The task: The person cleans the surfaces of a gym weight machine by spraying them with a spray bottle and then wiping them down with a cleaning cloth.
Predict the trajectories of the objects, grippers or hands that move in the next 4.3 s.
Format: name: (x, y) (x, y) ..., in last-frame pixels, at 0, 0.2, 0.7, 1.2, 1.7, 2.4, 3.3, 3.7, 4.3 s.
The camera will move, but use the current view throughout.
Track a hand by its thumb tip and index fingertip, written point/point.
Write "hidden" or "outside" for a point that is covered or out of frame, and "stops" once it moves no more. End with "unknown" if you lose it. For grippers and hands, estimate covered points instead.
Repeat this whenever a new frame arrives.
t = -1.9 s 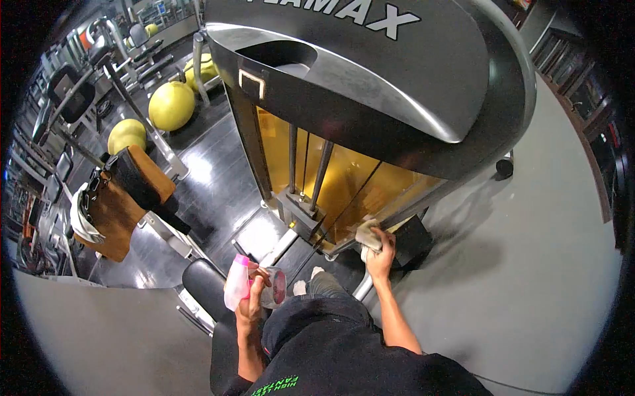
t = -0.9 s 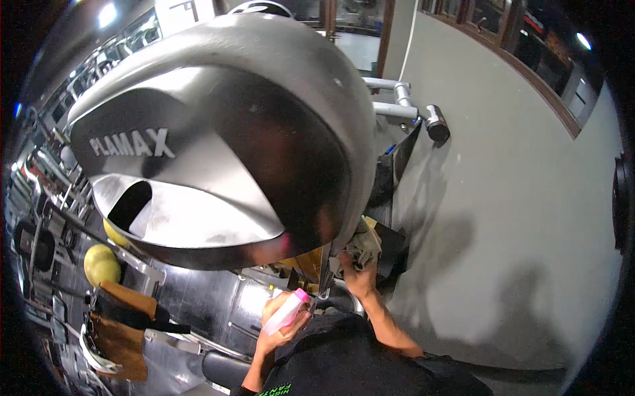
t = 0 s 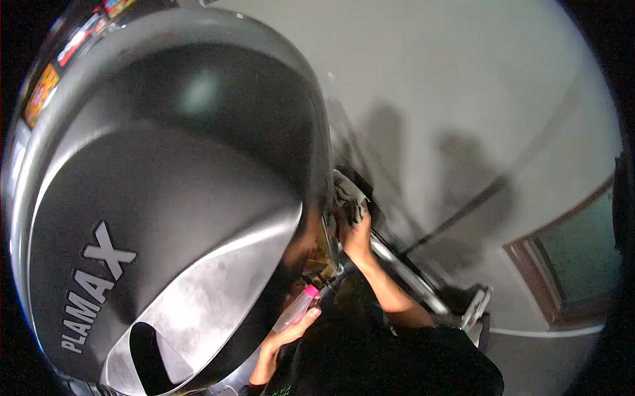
spray bottle with pink nozzle: (297, 308) (286, 329) (281, 335) (285, 338) (329, 313) (374, 270) (376, 285) (354, 280) (350, 278)
off-white cleaning cloth: (349, 198) (352, 240) (418, 340) (411, 345) (408, 327) (443, 313) (434, 294) (374, 236) (410, 296)
left hand: (319, 310)/(314, 297) (307, 336)/(305, 324) (294, 343)/(297, 334) (299, 348)/(299, 333) (340, 315)/(344, 299) (381, 273)/(376, 275) (384, 287)/(381, 286) (361, 280)/(359, 279) (358, 279)/(357, 279)
right hand: (336, 212)/(340, 193) (346, 250)/(355, 235) (412, 339)/(418, 334) (405, 347)/(412, 343) (409, 330)/(410, 325) (444, 312)/(443, 313) (430, 295)/(439, 295) (370, 243)/(371, 232) (412, 292)/(417, 292)

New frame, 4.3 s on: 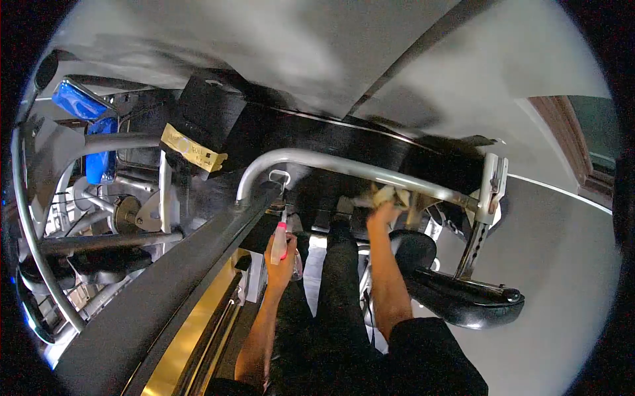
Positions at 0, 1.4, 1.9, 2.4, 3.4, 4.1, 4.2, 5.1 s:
spray bottle with pink nozzle: (282, 247) (295, 185) (297, 200) (292, 212) (277, 260) (262, 277) stops
off-white cleaning cloth: (388, 197) (376, 150) (374, 151) (370, 154) (286, 165) (270, 173) (258, 191) (268, 141)
left hand: (293, 240)/(292, 239) (308, 181)/(302, 175) (308, 194)/(305, 194) (303, 205)/(299, 205) (285, 252)/(283, 249) (267, 267)/(267, 266) stops
right hand: (388, 191)/(395, 186) (375, 155)/(385, 143) (375, 157)/(383, 143) (371, 162)/(375, 145) (298, 179)/(291, 156) (268, 180)/(273, 174) (262, 197)/(266, 187) (273, 139)/(272, 134)

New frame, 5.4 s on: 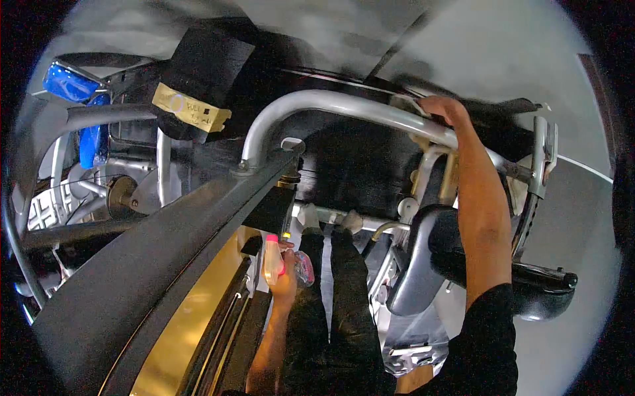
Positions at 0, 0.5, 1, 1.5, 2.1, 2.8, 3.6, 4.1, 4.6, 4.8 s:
spray bottle with pink nozzle: (280, 260) (295, 259) (312, 253) (310, 253) (308, 254) (292, 255) (311, 261) (298, 264) (278, 267) (280, 274)
off-white cleaning cloth: (415, 104) (325, 78) (479, 132) (350, 93) (498, 156) (483, 170) (486, 143) (289, 130) (268, 144) (281, 166)
left hand: (291, 251)/(289, 248) (304, 250)/(302, 245) (324, 246)/(322, 242) (323, 245)/(321, 241) (321, 246)/(319, 243) (305, 249)/(303, 241) (322, 252)/(320, 247) (311, 254)/(308, 250) (288, 258)/(288, 253) (290, 267)/(287, 262)
right hand: (410, 110)/(412, 107) (339, 85)/(334, 73) (477, 134)/(482, 135) (377, 108)/(364, 84) (493, 171)/(508, 156) (487, 173)/(490, 166) (486, 148)/(497, 137) (296, 142)/(308, 117) (278, 163)/(281, 142) (289, 179)/(285, 161)

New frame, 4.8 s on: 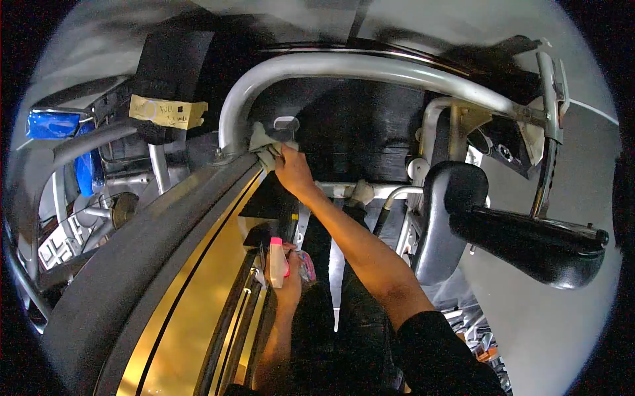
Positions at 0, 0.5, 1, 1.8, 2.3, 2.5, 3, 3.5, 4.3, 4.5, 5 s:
spray bottle with pink nozzle: (284, 263) (292, 266) (312, 272) (342, 284) (390, 263) (421, 250) (552, 143) (568, 110) (576, 111) (574, 111) (575, 105)
off-white cleaning cloth: (265, 147) (254, 149) (325, 188) (603, 153) (574, 136) (574, 143) (590, 116) (584, 115) (590, 121) (591, 118) (573, 86)
left hand: (293, 254)/(289, 248) (302, 258)/(297, 251) (323, 262)/(319, 256) (356, 272)/(355, 267) (405, 250)/(403, 246) (435, 238)/(435, 232) (558, 155)/(557, 143) (577, 130)/(568, 120) (582, 124)/(575, 115) (580, 123)/(574, 116) (582, 116)/(575, 110)
right hand: (276, 159)/(269, 141) (268, 167)/(257, 150) (336, 198)/(330, 183) (608, 165)/(606, 132) (580, 159)/(570, 124) (583, 159)/(571, 132) (594, 129)/(592, 121) (590, 126)/(590, 120) (594, 134)/(595, 131) (595, 132)/(595, 129) (580, 106)/(580, 83)

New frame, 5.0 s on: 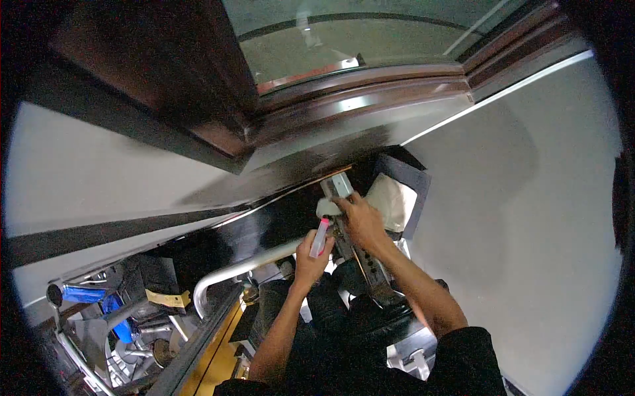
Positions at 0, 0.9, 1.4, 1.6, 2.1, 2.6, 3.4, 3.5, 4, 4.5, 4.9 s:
spray bottle with pink nozzle: (319, 239) (305, 258) (308, 260) (301, 261) (290, 274) (288, 279) (288, 278) (288, 279) (284, 281) (277, 293) (280, 327)
off-white cleaning cloth: (330, 208) (342, 180) (320, 181) (355, 203) (345, 239) (337, 239) (373, 272) (356, 248) (377, 284) (343, 288) (383, 312)
left hand: (332, 239)/(325, 239) (319, 256)/(313, 255) (321, 259)/(315, 258) (315, 261)/(308, 259) (303, 272)/(298, 272) (300, 277)/(295, 276) (300, 276)/(295, 275) (300, 276)/(294, 275) (297, 278)/(292, 277) (293, 293)/(287, 289) (297, 327)/(293, 323)
right hand: (349, 212)/(342, 191) (355, 193)/(349, 177) (341, 185)/(334, 169) (327, 214)/(324, 206) (358, 245)/(338, 242) (350, 243)/(335, 241) (379, 269)/(365, 260) (372, 258)/(360, 243) (385, 285)/(370, 279) (361, 299)/(354, 282) (392, 326)/(389, 312)

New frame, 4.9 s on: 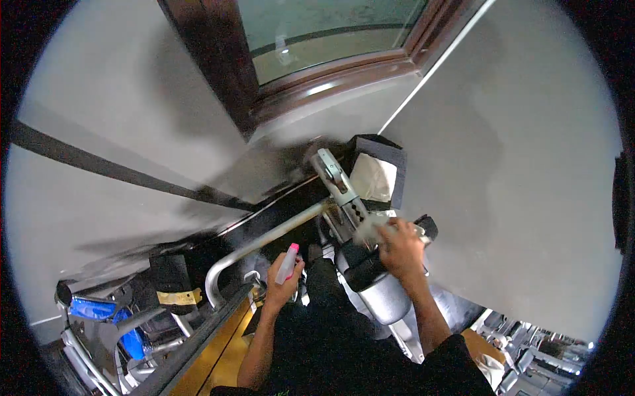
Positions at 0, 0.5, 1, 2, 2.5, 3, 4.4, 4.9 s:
spray bottle with pink nozzle: (287, 265) (278, 286) (299, 280) (328, 271) (354, 311) (357, 332) (396, 313) (398, 322)
off-white cleaning cloth: (373, 230) (382, 240) (386, 225) (394, 235) (414, 218) (418, 307) (424, 333) (435, 300)
left hand: (302, 263)/(298, 260) (295, 287)/(291, 283) (315, 282)/(312, 278) (344, 274)/(340, 272) (369, 305)/(365, 303) (371, 323)/(366, 324) (410, 310)/(404, 307) (412, 320)/(406, 317)
right hand: (386, 245)/(377, 227) (385, 243)/(384, 234) (394, 232)/(393, 223) (402, 235)/(403, 228) (423, 226)/(424, 213) (431, 301)/(425, 293) (429, 335)/(428, 328) (443, 297)/(437, 287)

